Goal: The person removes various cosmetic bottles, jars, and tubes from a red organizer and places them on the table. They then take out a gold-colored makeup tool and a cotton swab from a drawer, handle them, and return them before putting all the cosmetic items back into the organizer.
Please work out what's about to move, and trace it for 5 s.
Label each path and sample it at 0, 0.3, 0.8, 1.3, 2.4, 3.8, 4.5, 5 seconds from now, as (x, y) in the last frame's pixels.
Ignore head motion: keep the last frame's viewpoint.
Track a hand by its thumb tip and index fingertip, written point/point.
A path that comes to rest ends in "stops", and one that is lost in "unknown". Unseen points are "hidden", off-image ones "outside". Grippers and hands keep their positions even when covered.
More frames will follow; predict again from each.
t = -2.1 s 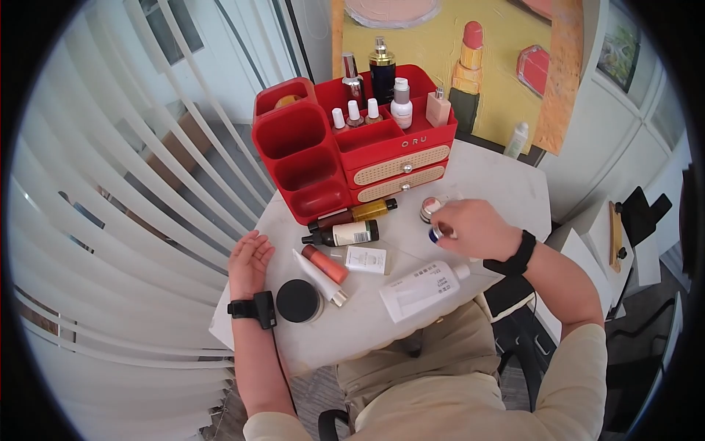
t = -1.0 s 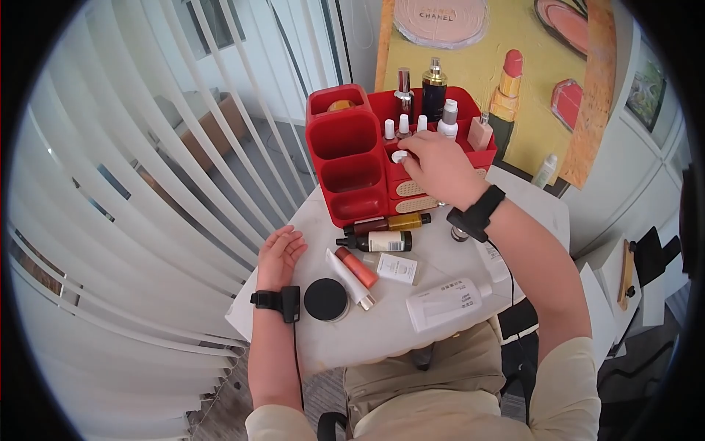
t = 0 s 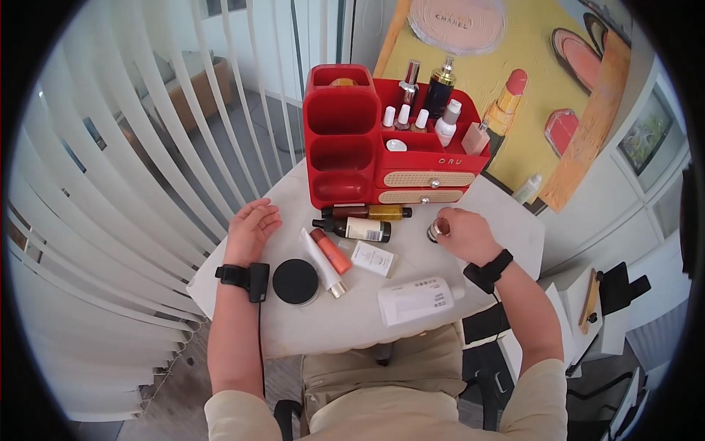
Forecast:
small jar with shiny faceted lid: (438, 229) (448, 149) (416, 141) stops
dark spray bottle with cream label: (358, 229) (358, 229) (358, 229) (358, 229) (358, 229) (356, 228) (397, 211) (396, 68)
right hand: (445, 234)/(446, 223) (451, 166)/(455, 143) (417, 143)/(428, 147) (466, 218)/(468, 205) (504, 271)/(500, 262) (499, 254)/(497, 248) stops

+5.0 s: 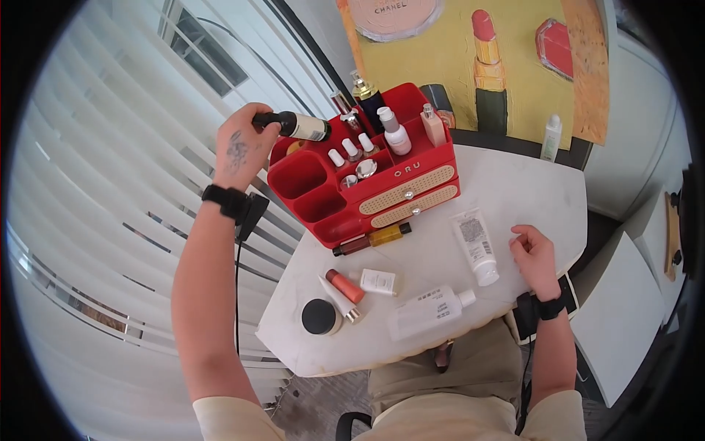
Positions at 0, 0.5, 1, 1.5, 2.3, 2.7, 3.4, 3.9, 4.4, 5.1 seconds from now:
dark spray bottle with cream label: (300, 126) (333, 131) (325, 119) stops
square perfume bottle with white label: (378, 282) (378, 282) (378, 282) (379, 281) (319, 145) (329, 133) (338, 135) stops
coral orange cosmetic bottle: (345, 286) (345, 286) (345, 286) (345, 286) (345, 286) (345, 286) (345, 286) (362, 275) (392, 250) (399, 122)
left hand: (273, 124)/(267, 112) (318, 119)/(316, 107) (350, 238)/(360, 227) (354, 276)/(360, 268) (282, 146)/(284, 126) (311, 118)/(320, 104) (328, 240)/(336, 230) (349, 280)/(354, 275) (390, 253)/(393, 236) (353, 309)/(358, 291)
right hand: (513, 243)/(513, 234) (513, 241)/(513, 231) (513, 242)/(513, 232) (513, 243)/(513, 232) (513, 243)/(514, 232) (513, 244)/(513, 232) (514, 244)/(512, 233) (514, 245)/(512, 235) (441, 274)/(438, 245) (402, 118)/(408, 104)

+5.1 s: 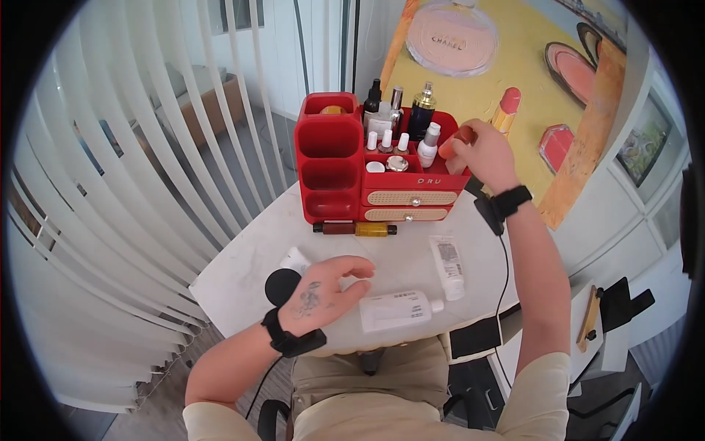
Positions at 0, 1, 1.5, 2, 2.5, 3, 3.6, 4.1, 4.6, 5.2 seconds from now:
yellow bottle with black cap: (376, 229) (371, 229) (381, 229) (453, 155) (457, 154) (448, 153) (450, 158) stops
brown bottle with black cap: (335, 228) (345, 227) (342, 229) (373, 218) (431, 159) stops
white tube with metallic cap: (295, 261) (295, 261) (295, 261) (295, 261) (295, 261) (295, 261) (329, 290) (351, 249) (347, 231) (392, 112)
left hand: (366, 287)/(372, 271) (333, 251)/(341, 231) (327, 234)/(331, 223) (369, 223)/(375, 203) (435, 151)/(440, 140) (439, 161)/(449, 144) (332, 287)/(343, 278) (355, 258)/(360, 247) (370, 196)/(377, 211) (391, 122)/(408, 100)
right hand: (459, 142)/(466, 134) (394, 240)/(391, 229) (402, 238)/(402, 229) (467, 166)/(473, 157) (463, 161)/(471, 157) (458, 161)/(463, 160) (443, 279)/(442, 262) (498, 269)/(497, 260) stops

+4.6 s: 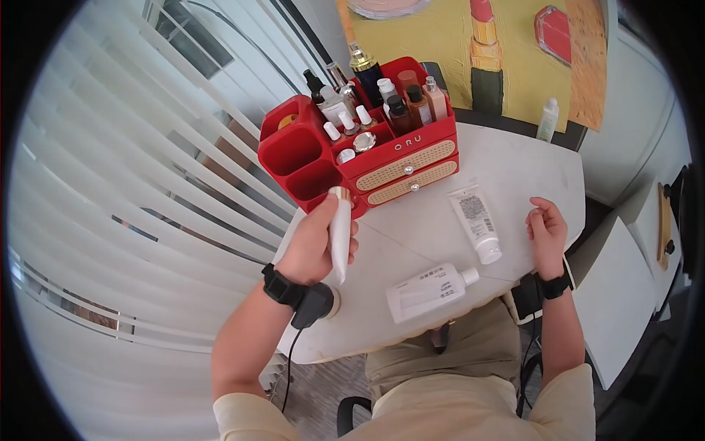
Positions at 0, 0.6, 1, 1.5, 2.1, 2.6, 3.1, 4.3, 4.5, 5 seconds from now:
white tube with metallic cap: (340, 233) (325, 97) (355, 93) (365, 102) (352, 88) stops
white tube with printed text: (476, 223) (476, 223) (476, 223) (476, 223) (476, 223) (473, 224) (471, 224) (377, 51) stops
large white lotion bottle: (428, 292) (428, 292) (428, 292) (428, 292) (428, 292) (445, 286) (442, 284) (428, 286) (430, 285) (408, 259)
left hand: (331, 197)/(351, 206) (310, 116)/(315, 85) (338, 86)/(340, 84) (349, 90)/(353, 79) (417, 310)/(423, 266) (437, 313)/(441, 264) (441, 307)/(442, 255) (438, 302)/(422, 253) (439, 302)/(422, 253) (427, 280)/(369, 223)
right hand: (535, 212)/(531, 202) (532, 215)/(528, 206) (534, 215)/(529, 208) (534, 216)/(530, 209) (512, 216)/(513, 205) (465, 214)/(485, 199) (463, 214)/(467, 211) (386, 49)/(400, 53) (393, 51)/(402, 51) (477, 212)/(471, 202)

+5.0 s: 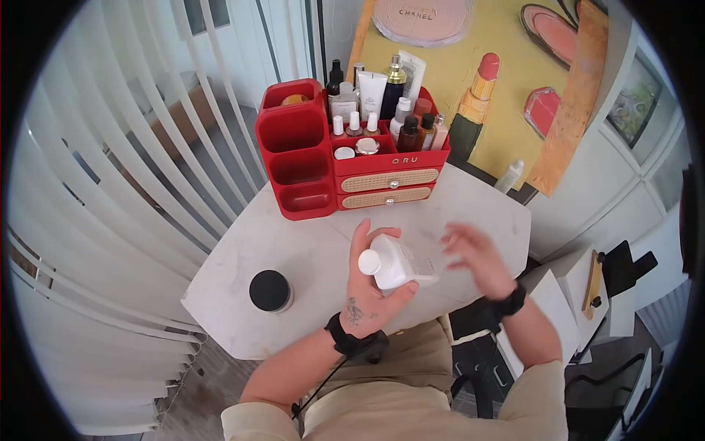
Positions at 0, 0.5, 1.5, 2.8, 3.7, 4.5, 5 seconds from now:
large white lotion bottle: (394, 263) (428, 265) (448, 67) (426, 76) (422, 79) (436, 75) (430, 83)
left hand: (416, 284)/(370, 221) (434, 285)/(404, 221) (399, 296)/(407, 280) (398, 294)/(406, 278) stops
right hand: (456, 235)/(447, 227) (440, 294)/(450, 250) (456, 57)/(469, 61) (423, 67)/(442, 73) (419, 82)/(426, 78) (427, 85)/(429, 55) (425, 95)/(426, 71)

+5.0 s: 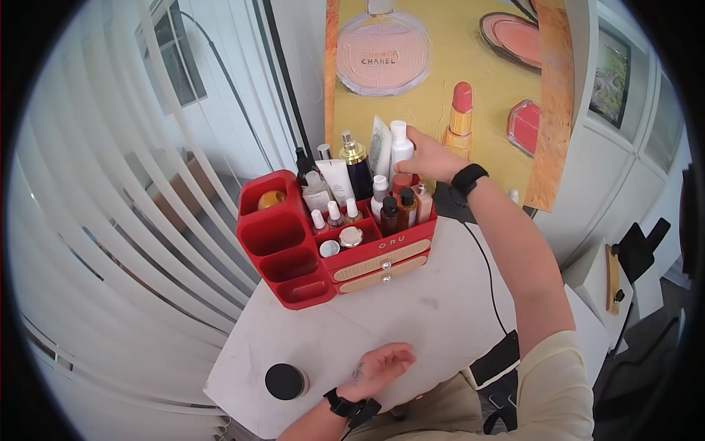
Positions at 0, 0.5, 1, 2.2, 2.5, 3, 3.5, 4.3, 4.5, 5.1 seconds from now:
white tube with metallic cap: (336, 181) (336, 181) (336, 181) (336, 181) (336, 181) (336, 181) (336, 181) (338, 178) (340, 177) (336, 159)
white tube with printed text: (380, 146) (380, 146) (373, 162) (362, 176) stops
large white lotion bottle: (401, 152) (395, 155) (390, 168) stops
dark blue bottle with gold top: (356, 166) (356, 166) (356, 166) (351, 171) (352, 171) (343, 178) (347, 167) (344, 185) stops
right hand: (398, 166)/(396, 135) (391, 151)/(390, 120) (367, 128)/(362, 124) (352, 147)/(343, 132) (351, 145)/(344, 131) (356, 153)/(343, 122) (354, 151)/(348, 124) (344, 161)/(336, 143) (344, 165)/(346, 160) (339, 132)/(345, 128)

